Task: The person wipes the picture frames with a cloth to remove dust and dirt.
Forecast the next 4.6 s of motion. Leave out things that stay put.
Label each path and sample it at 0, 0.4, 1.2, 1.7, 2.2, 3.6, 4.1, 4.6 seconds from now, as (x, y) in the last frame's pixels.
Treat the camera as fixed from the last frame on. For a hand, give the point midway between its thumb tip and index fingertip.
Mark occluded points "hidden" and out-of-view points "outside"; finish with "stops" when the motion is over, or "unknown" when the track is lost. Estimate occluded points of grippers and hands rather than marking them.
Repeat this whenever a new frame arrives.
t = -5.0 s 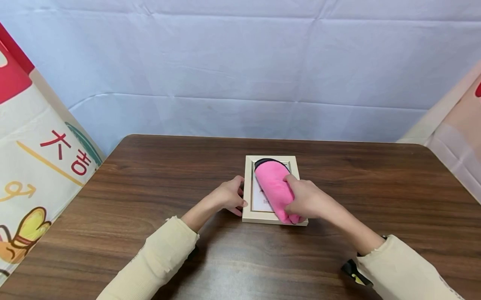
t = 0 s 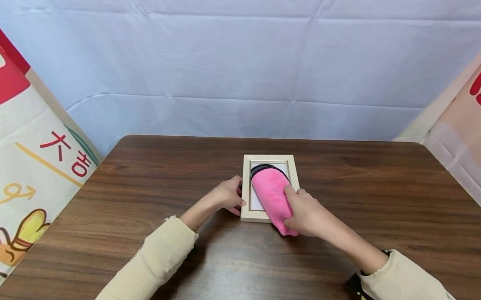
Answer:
rolled pink cloth with black trim: (274, 197) (280, 197) (287, 197) (292, 195) (294, 189) (264, 178) (242, 178) (227, 182)
left hand: (251, 194) (252, 195) (251, 196) (251, 196) (252, 195) (226, 177) (214, 178) (208, 177)
right hand: (293, 210) (300, 207) (309, 205) (314, 200) (316, 194) (283, 183) (261, 184) (242, 187)

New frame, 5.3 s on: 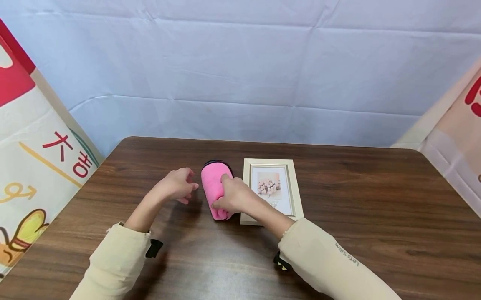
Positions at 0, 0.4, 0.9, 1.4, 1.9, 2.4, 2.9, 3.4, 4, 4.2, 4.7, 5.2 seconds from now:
left hand: (202, 180) (200, 181) (201, 181) (206, 180) (207, 181) (210, 181) (220, 184) (232, 189) (237, 192) (237, 194) (236, 196) (235, 200)
right hand: (223, 196) (221, 195) (246, 185) (279, 180) (295, 185) (300, 193) (299, 198) stops

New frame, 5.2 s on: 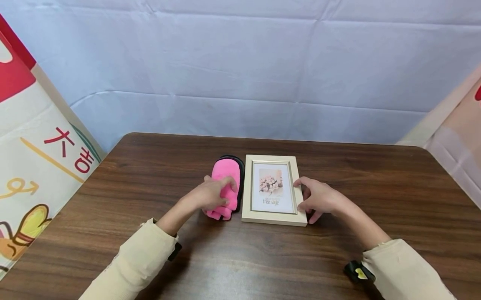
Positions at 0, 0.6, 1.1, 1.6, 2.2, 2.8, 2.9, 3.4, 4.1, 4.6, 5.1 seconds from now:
rolled pink cloth with black trim: (225, 187) (226, 188) (226, 188) (225, 187) (225, 186) (225, 186) (225, 185) (229, 180) (244, 174) stops
left hand: (237, 197) (236, 209) (234, 208) (231, 205) (230, 204) (231, 202) (232, 202) (236, 197) (252, 192) (254, 193) (253, 189)

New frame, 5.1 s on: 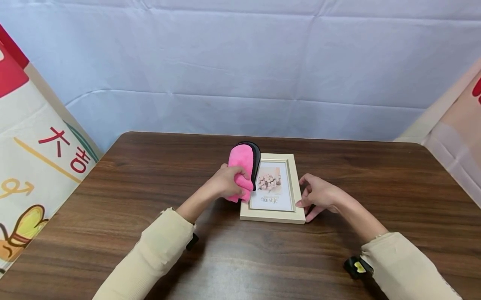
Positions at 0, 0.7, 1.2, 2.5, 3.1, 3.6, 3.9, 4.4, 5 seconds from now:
rolled pink cloth with black trim: (242, 172) (256, 167) (268, 168) (258, 166) (264, 166) (272, 167) (272, 167) (267, 166) (259, 166)
left hand: (251, 188) (266, 182) (279, 187) (269, 183) (277, 185) (284, 186) (284, 186) (278, 184) (270, 183)

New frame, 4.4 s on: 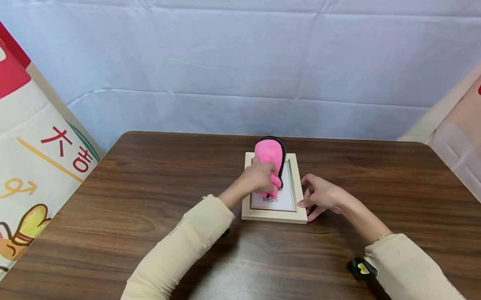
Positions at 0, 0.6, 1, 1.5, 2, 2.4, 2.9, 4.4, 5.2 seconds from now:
rolled pink cloth with black trim: (269, 166) (261, 166) (265, 166) (274, 166) (272, 166) (262, 165) (259, 165) (253, 158) (254, 162)
left hand: (280, 184) (272, 183) (277, 184) (287, 185) (284, 184) (272, 182) (269, 181) (264, 172) (264, 178)

